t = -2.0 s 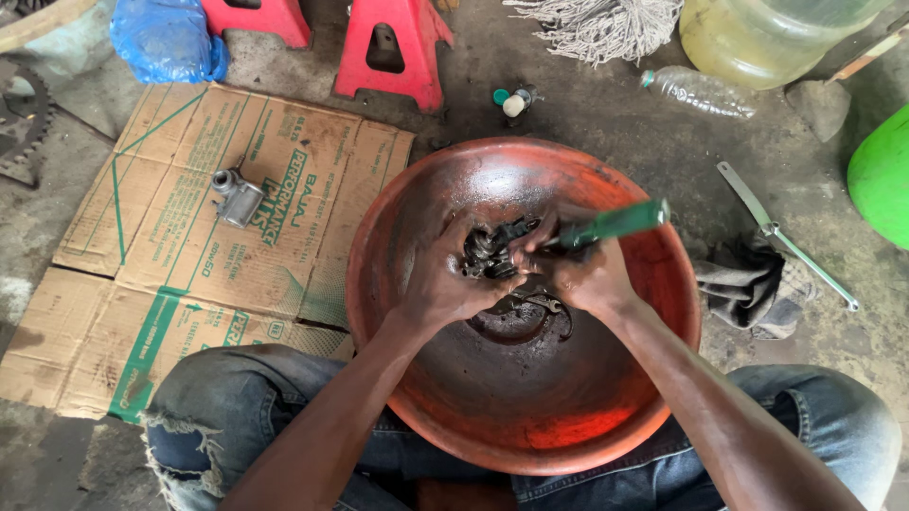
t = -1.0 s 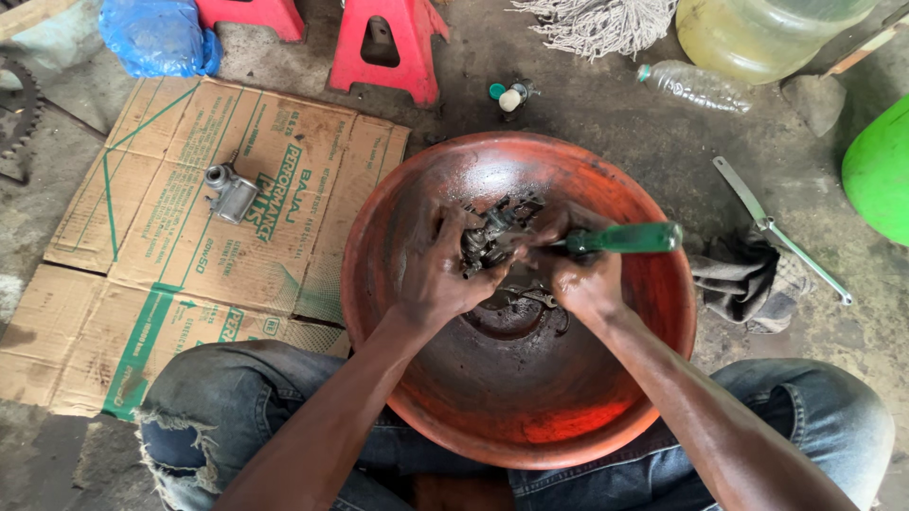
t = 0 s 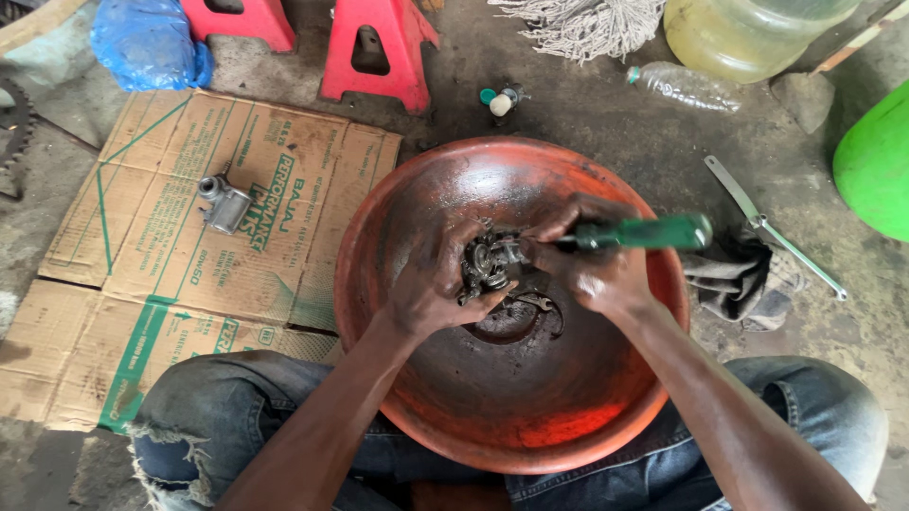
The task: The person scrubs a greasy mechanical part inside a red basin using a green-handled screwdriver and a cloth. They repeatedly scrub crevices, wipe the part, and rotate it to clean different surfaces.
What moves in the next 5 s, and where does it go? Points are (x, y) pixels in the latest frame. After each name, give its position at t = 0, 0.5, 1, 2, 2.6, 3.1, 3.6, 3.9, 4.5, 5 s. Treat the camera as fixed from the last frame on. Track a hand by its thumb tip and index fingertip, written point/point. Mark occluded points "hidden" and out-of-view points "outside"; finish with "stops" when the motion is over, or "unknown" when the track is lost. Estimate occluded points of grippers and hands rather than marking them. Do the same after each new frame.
greasy metal carburetor body: (490, 263) (495, 284) (491, 274) (506, 277) (503, 277) (504, 276) (510, 280) (505, 272) (455, 226) (440, 222)
green-handled screwdriver: (614, 236) (583, 250) (597, 249) (616, 217) (614, 242) (610, 240) (625, 222) (619, 211) (612, 199) (586, 228)
left hand: (514, 291)/(479, 224) (507, 312)/(497, 241) (512, 301)/(488, 229) (520, 317)/(490, 234) (525, 307)/(500, 235) (519, 320)/(497, 236) (518, 321)/(494, 229) (524, 328)/(492, 228) (429, 224)/(446, 211) (407, 209)/(435, 192)
right hand: (531, 243)/(545, 235) (523, 274)/(531, 267) (528, 251)/(541, 248) (546, 238)/(565, 233) (540, 249)/(560, 251) (532, 254)/(562, 256) (539, 245)/(577, 242) (554, 234)/(583, 228) (533, 208)/(573, 206) (511, 228)/(545, 233)

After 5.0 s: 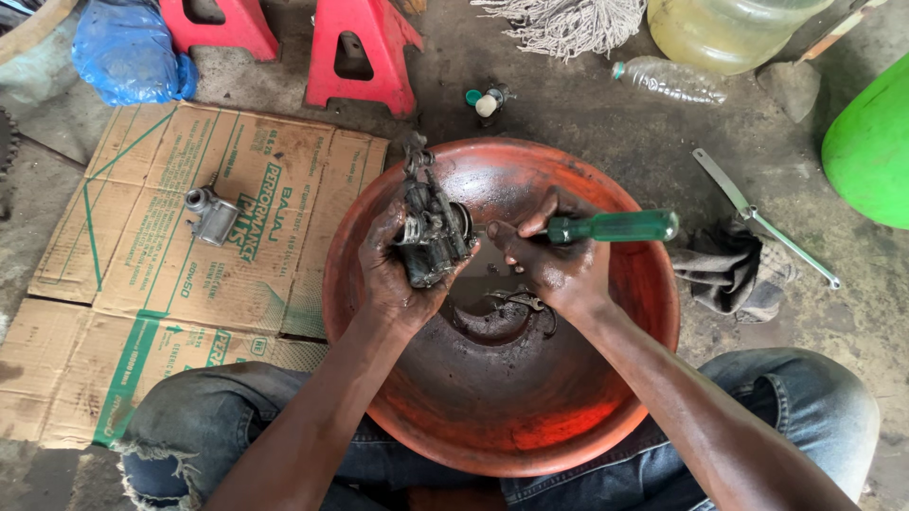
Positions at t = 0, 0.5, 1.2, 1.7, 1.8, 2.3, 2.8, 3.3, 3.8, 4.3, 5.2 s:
greasy metal carburetor body: (429, 227) (431, 232) (451, 220) (469, 273) (473, 284) (485, 287) (489, 292) (482, 271) (481, 263) (482, 261) (480, 254)
green-handled screwdriver: (575, 229) (574, 228) (595, 224) (574, 225) (568, 229) (566, 214) (555, 236) (581, 229) (580, 226) (605, 244) (603, 250)
left hand: (395, 215)/(423, 196) (394, 205)/(435, 195) (426, 209)/(446, 204) (458, 239)/(429, 222) (482, 260)/(431, 226) (480, 336)/(480, 265) (477, 331)/(494, 245) (483, 308)/(471, 213) (478, 298)/(466, 208) (479, 308)/(471, 218) (488, 302)/(477, 229)
right hand: (500, 230)/(534, 235) (500, 233)/(532, 238) (526, 249)/(559, 242) (524, 247)/(547, 240) (527, 246)/(543, 238) (530, 241)/(541, 231) (513, 275)/(533, 259) (523, 259)/(547, 251) (531, 258)/(548, 245) (562, 248)/(560, 251) (535, 238)/(556, 247)

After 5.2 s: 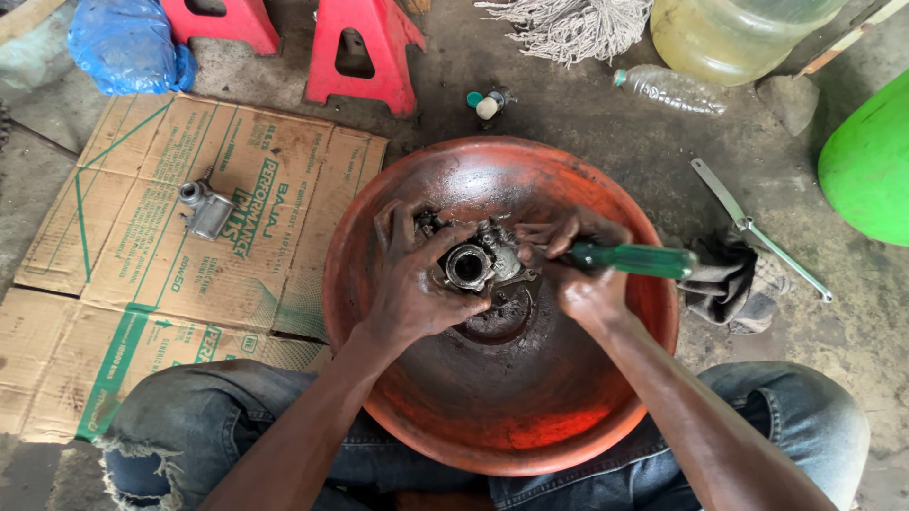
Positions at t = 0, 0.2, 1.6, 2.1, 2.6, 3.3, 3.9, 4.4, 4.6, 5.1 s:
greasy metal carburetor body: (474, 258) (469, 259) (475, 268) (480, 274) (486, 284) (491, 298) (497, 297) (490, 292) stops
green-handled screwdriver: (598, 257) (586, 257) (546, 311) (555, 310) (560, 287) (567, 252) (573, 233) (540, 330) (564, 274) (558, 285)
left hand: (482, 307)/(472, 233) (485, 308)/(470, 230) (490, 300)/(476, 226) (486, 315)/(477, 243) (486, 315)/(488, 250) (494, 314)/(513, 255) (503, 334)/(502, 252) (503, 328)/(473, 219) stops
right hand: (530, 243)/(551, 253) (527, 248)/(535, 256) (504, 276)/(524, 283) (508, 264)/(538, 289) (528, 285)/(536, 289) (535, 276)/(532, 276) (542, 268)/(546, 256) (513, 305)/(516, 296) (515, 281)/(543, 284) (502, 275)/(522, 281)

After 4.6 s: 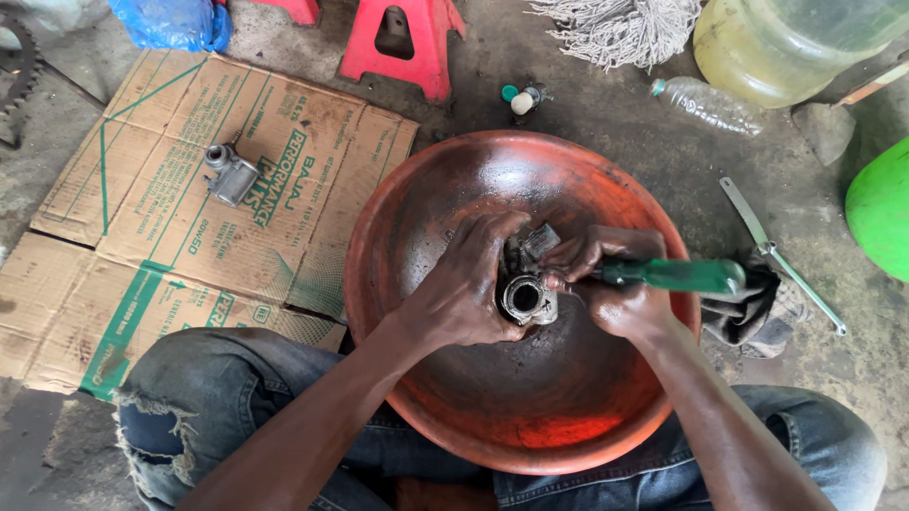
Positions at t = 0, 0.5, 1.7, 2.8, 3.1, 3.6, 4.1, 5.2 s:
greasy metal carburetor body: (525, 285) (522, 284) (481, 270) (479, 282) (478, 265) (482, 281) (492, 288) (506, 288)
green-handled screwdriver: (629, 273) (636, 284) (523, 327) (520, 343) stops
small gray scrubbing cloth: (540, 241) (540, 241) (540, 241) (530, 258) (496, 247) (487, 253) (516, 300) (526, 241)
left hand: (529, 326)/(519, 211) (529, 323)/(514, 208) (464, 307)/(488, 207) (451, 273)/(479, 237) (456, 291)/(447, 217) (473, 311)/(455, 210) (485, 314)/(475, 265) (493, 272)/(462, 223)
right hand: (550, 276)/(579, 282) (538, 268)/(558, 277) (532, 287)/(509, 283) (525, 251)/(519, 249) (503, 248)/(483, 232) (481, 263)/(472, 265) (524, 309)/(499, 286) (521, 245)/(518, 238)

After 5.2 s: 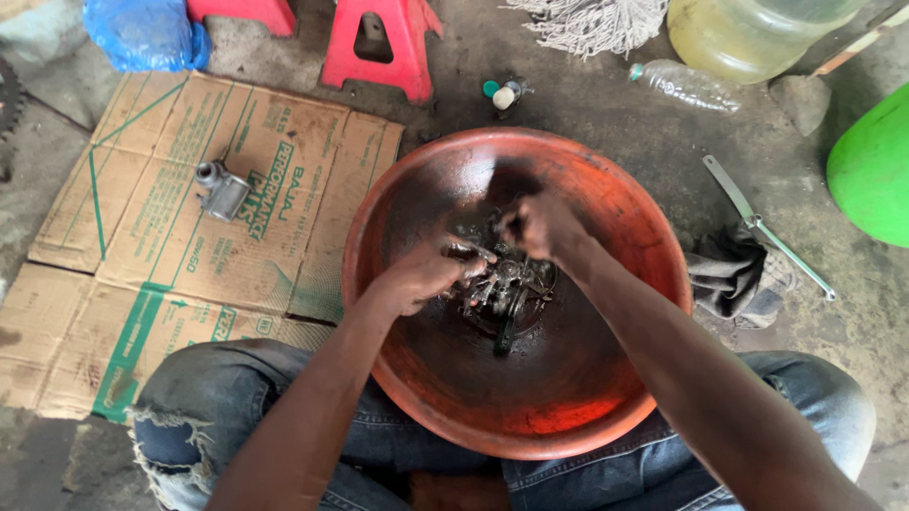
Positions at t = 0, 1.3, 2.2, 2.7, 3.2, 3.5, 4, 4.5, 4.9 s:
small gray scrubbing cloth: (508, 227) (510, 271) (525, 267) (534, 244) (540, 233) (516, 246) (545, 220) (515, 222) (511, 245)
left hand: (483, 262)/(450, 218) (486, 271)/(484, 259) (491, 270)/(485, 274) (501, 293)/(504, 264) (500, 283)/(501, 261) (498, 290)/(490, 264) (493, 290)/(501, 256) (459, 303)/(483, 252) (497, 304)/(472, 230)
right hand: (510, 235)/(507, 229) (496, 269)/(507, 243) (520, 262)/(536, 236) (543, 257)/(555, 239) (527, 229)/(546, 227) (505, 257)/(534, 211) (539, 228)/(561, 196) (528, 229)/(517, 218) (516, 259)/(502, 229)

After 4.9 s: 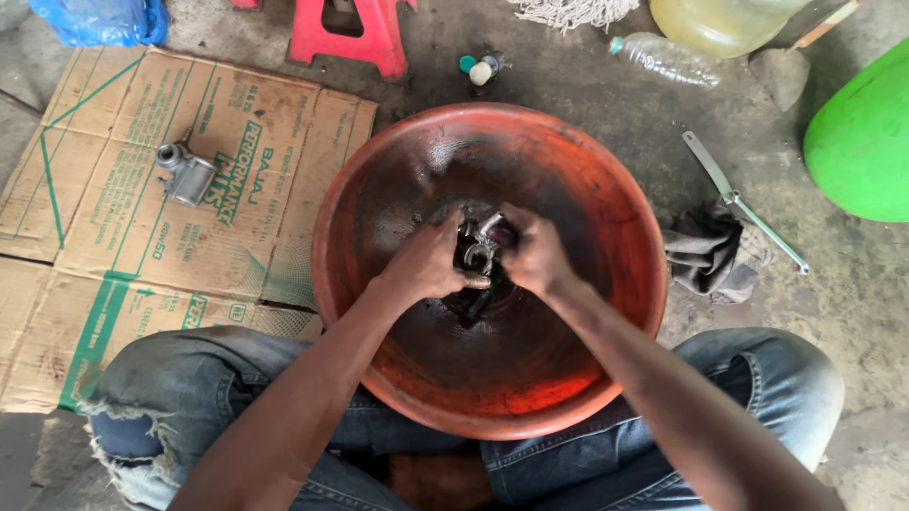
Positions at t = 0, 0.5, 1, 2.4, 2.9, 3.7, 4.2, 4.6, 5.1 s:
greasy metal carburetor body: (474, 254) (476, 250) (470, 254) (461, 237) (466, 247) (441, 217) (448, 245) stops
small gray scrubbing cloth: (491, 227) (497, 234) (522, 224) (483, 258) (477, 260) (494, 224) (482, 234) (487, 211) (489, 211)
left hand: (480, 287)/(454, 212) (482, 280)/(465, 216) (473, 289)/(450, 211) (460, 249)/(460, 175) (454, 276)/(464, 196) (468, 240)/(440, 187) (448, 196)/(471, 212) (454, 204)/(471, 206) (453, 197)/(458, 193)
right hand: (499, 241)/(484, 211) (507, 247)/(494, 216) (526, 225)/(520, 212) (479, 262)/(477, 242) (475, 254)/(466, 246) (504, 232)/(500, 233) (487, 227)/(470, 227) (497, 215)/(482, 201) (503, 206)/(483, 200)

